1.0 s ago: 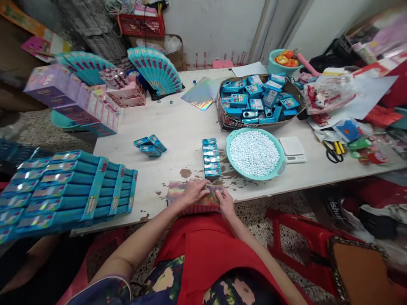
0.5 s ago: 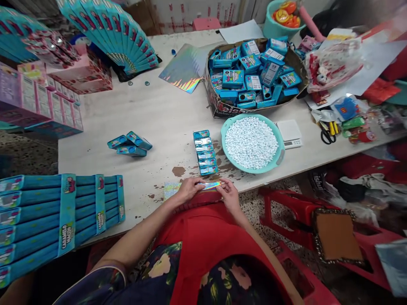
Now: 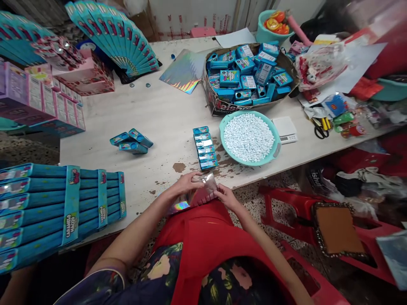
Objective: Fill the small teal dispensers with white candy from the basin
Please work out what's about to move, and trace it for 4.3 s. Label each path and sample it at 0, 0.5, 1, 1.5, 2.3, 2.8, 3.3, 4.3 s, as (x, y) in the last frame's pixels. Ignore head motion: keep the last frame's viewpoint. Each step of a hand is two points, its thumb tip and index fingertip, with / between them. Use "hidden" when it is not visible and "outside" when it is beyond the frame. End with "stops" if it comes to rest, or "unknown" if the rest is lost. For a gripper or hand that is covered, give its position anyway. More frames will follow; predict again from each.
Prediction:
holographic sticker sheet: (197, 193) (228, 226) (236, 225) (240, 220) (191, 192) (191, 188) (191, 187) (212, 187)
right hand: (214, 191)/(213, 191) (237, 220)/(238, 211) (241, 219)/(247, 210) (253, 228)/(249, 224) (212, 179)/(211, 181) (214, 181)/(210, 176) (215, 186)/(213, 178) (223, 187)/(219, 190)

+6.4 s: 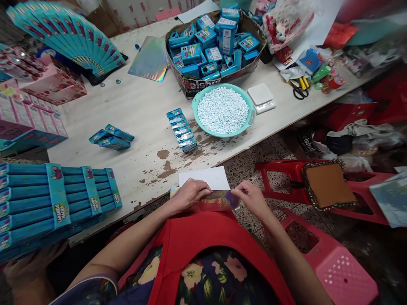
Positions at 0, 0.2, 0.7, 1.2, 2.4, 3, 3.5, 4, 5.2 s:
holographic sticker sheet: (207, 188) (207, 186) (212, 189) (212, 187) (183, 215) (178, 183) (181, 173) (178, 171) (177, 171)
left hand: (212, 191)/(210, 195) (214, 190)/(212, 195) (208, 190)/(203, 196) (208, 197)/(207, 196) (166, 217)/(156, 226) (152, 184)/(151, 191) (155, 167)/(152, 174) (185, 160)/(187, 159) (191, 156)/(195, 156)
right hand: (233, 188)/(236, 194) (225, 191)/(224, 186) (224, 191)/(225, 195) (220, 194)/(221, 198) (181, 211)/(182, 213) (197, 175)/(191, 168) (197, 155)/(199, 158) (199, 153)/(201, 158) (202, 158)/(202, 159)

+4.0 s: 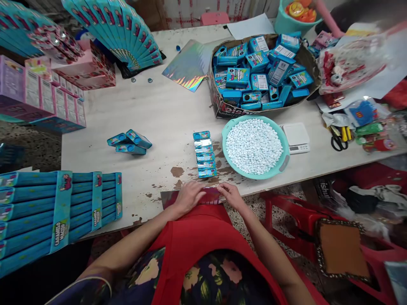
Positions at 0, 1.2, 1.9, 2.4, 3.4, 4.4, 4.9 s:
row of teal dispensers: (205, 154) (205, 154) (205, 154) (205, 154) (190, 156) (175, 159) (175, 160)
small cluster of teal dispensers: (130, 142) (130, 142) (130, 142) (130, 142) (130, 142) (137, 131) (139, 124)
small holographic sticker: hidden (216, 203) (198, 151) (198, 135) hidden hidden hidden
left hand: (202, 191)/(203, 188) (208, 187)/(211, 185) (192, 151)/(195, 149) (191, 136)/(194, 134) (187, 137)/(188, 135) (149, 138)/(115, 135) (146, 139)/(131, 132)
right hand: (218, 188)/(219, 192) (223, 200)/(223, 200) (203, 146)/(208, 146) (203, 134)/(206, 130) (195, 144)/(195, 143) (181, 148)/(187, 145) (180, 149)/(187, 148)

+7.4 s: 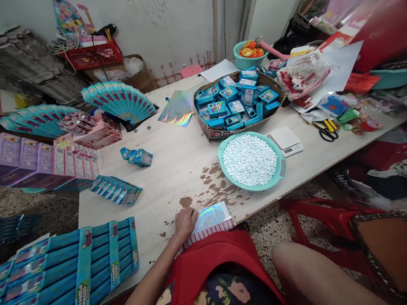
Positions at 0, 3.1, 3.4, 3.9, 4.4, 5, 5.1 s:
holographic sticker sheet: (209, 223) (178, 112) stops
teal candy dispenser: hidden hidden hidden hidden (264, 103) (277, 94) (287, 109)

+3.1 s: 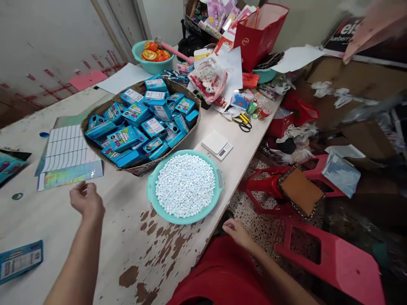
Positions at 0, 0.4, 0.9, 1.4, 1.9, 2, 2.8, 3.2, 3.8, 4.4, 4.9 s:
teal candy dispenser: hidden hidden hidden (180, 120) (187, 110) (200, 124) (246, 169) (220, 164) (204, 175) (203, 172) (203, 170)
handful of white candy: hidden hidden hidden hidden hidden hidden (181, 180) (183, 177) (190, 173) (190, 169) (190, 170)
right hand: (224, 226)/(224, 227) (235, 216)/(233, 217) (250, 163)/(248, 165) (169, 110)/(166, 96) (188, 110)/(186, 100) (205, 126)/(200, 117) (247, 171)/(244, 168) (221, 170)/(219, 161) (205, 178)/(201, 172) (204, 177)/(200, 171) (203, 175)/(200, 169)

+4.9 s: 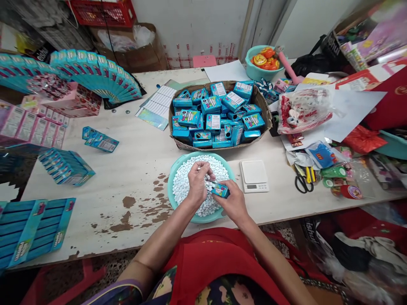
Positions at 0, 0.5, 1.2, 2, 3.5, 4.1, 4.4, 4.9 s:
teal candy dispenser: (219, 190) (217, 189) (218, 188) (230, 197) (222, 191) (216, 189) (218, 190) (267, 183)
left hand: (209, 164)/(208, 166) (207, 163)/(211, 169) (208, 170)/(213, 168) (210, 172)/(208, 177) (199, 162)/(201, 171) (206, 166)/(206, 175) (198, 162)/(199, 170) (201, 146)/(205, 140)
right hand: (216, 193)/(217, 186) (214, 192)/(217, 185) (212, 191)/(216, 182) (225, 200)/(230, 191) (218, 195)/(222, 186) (212, 193)/(216, 183) (214, 195)/(219, 185) (261, 184)/(268, 178)

